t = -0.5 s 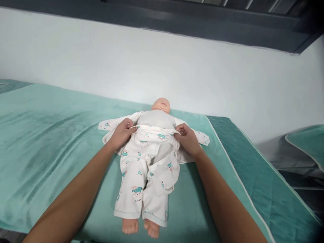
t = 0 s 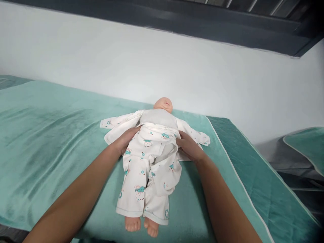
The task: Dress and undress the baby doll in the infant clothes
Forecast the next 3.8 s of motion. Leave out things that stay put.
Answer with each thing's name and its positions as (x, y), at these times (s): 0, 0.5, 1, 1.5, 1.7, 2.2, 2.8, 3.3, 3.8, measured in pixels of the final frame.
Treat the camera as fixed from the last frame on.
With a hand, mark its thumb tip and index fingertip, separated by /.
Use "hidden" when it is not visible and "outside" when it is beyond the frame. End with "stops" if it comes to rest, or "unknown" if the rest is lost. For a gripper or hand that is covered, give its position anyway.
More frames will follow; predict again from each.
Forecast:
white patterned baby pants: (150, 169) (152, 168) (153, 167) (154, 162) (154, 162) stops
left hand: (148, 125)/(151, 130) (145, 125)/(143, 125) (146, 121)/(148, 122) (151, 117)/(152, 118) (155, 115)/(154, 116) (146, 117)/(144, 120) (136, 136)/(138, 134) (144, 158)/(149, 149) (133, 159)/(133, 163)
right hand: (174, 140)/(171, 136) (174, 135)/(173, 129) (177, 136)/(176, 135) (178, 128)/(176, 127) (176, 122)/(175, 124) (176, 124)/(176, 124) (178, 157)/(174, 155) (178, 169)/(175, 170) (181, 171)/(177, 176)

